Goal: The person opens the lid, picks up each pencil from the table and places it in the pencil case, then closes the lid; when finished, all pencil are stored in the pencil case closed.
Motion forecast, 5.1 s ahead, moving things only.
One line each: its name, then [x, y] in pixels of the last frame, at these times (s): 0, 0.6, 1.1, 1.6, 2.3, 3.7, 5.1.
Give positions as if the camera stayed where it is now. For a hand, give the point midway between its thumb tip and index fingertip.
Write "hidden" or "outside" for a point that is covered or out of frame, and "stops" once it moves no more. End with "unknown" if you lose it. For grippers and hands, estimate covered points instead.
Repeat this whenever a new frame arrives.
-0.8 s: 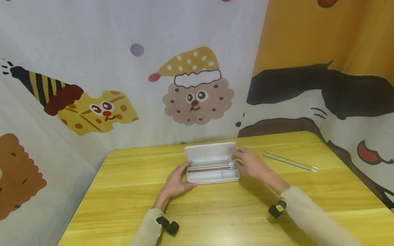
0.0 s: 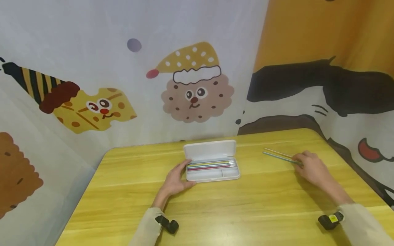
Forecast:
blue pencil: [289, 161] [288, 160] [288, 161] [283, 160] [257, 160] [212, 161] [211, 161]
right hand: [296, 163] [298, 164] [297, 166] [290, 164] [268, 161] [228, 162] [222, 160]

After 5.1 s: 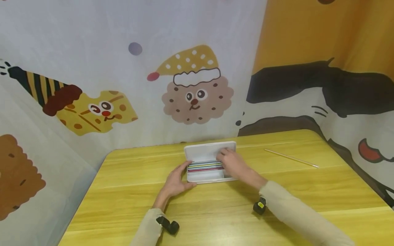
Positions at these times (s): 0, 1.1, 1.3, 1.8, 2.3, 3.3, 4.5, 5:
yellow pencil: [291, 158] [291, 158] [291, 157] [291, 158] [290, 158] [278, 161] [255, 163] [240, 165]
right hand: [222, 161] [301, 162] [303, 162] [302, 163] [303, 163] [292, 165] [268, 165] [255, 165]

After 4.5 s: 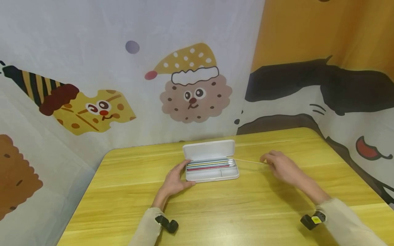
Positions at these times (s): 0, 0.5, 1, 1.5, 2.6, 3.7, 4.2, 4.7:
yellow pencil: [254, 162] [238, 164] [222, 164] [213, 165] [211, 168] stops
right hand: [267, 163] [254, 164] [242, 163] [236, 164] [223, 165] [222, 166] [235, 152] [236, 139]

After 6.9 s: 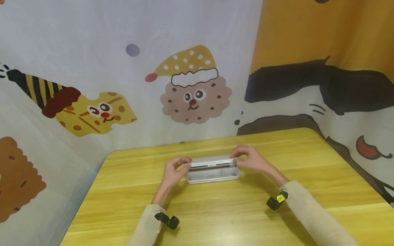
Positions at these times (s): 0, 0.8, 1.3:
left hand: [191, 165] [193, 174] [194, 178]
right hand: [234, 161] [233, 170] [234, 174]

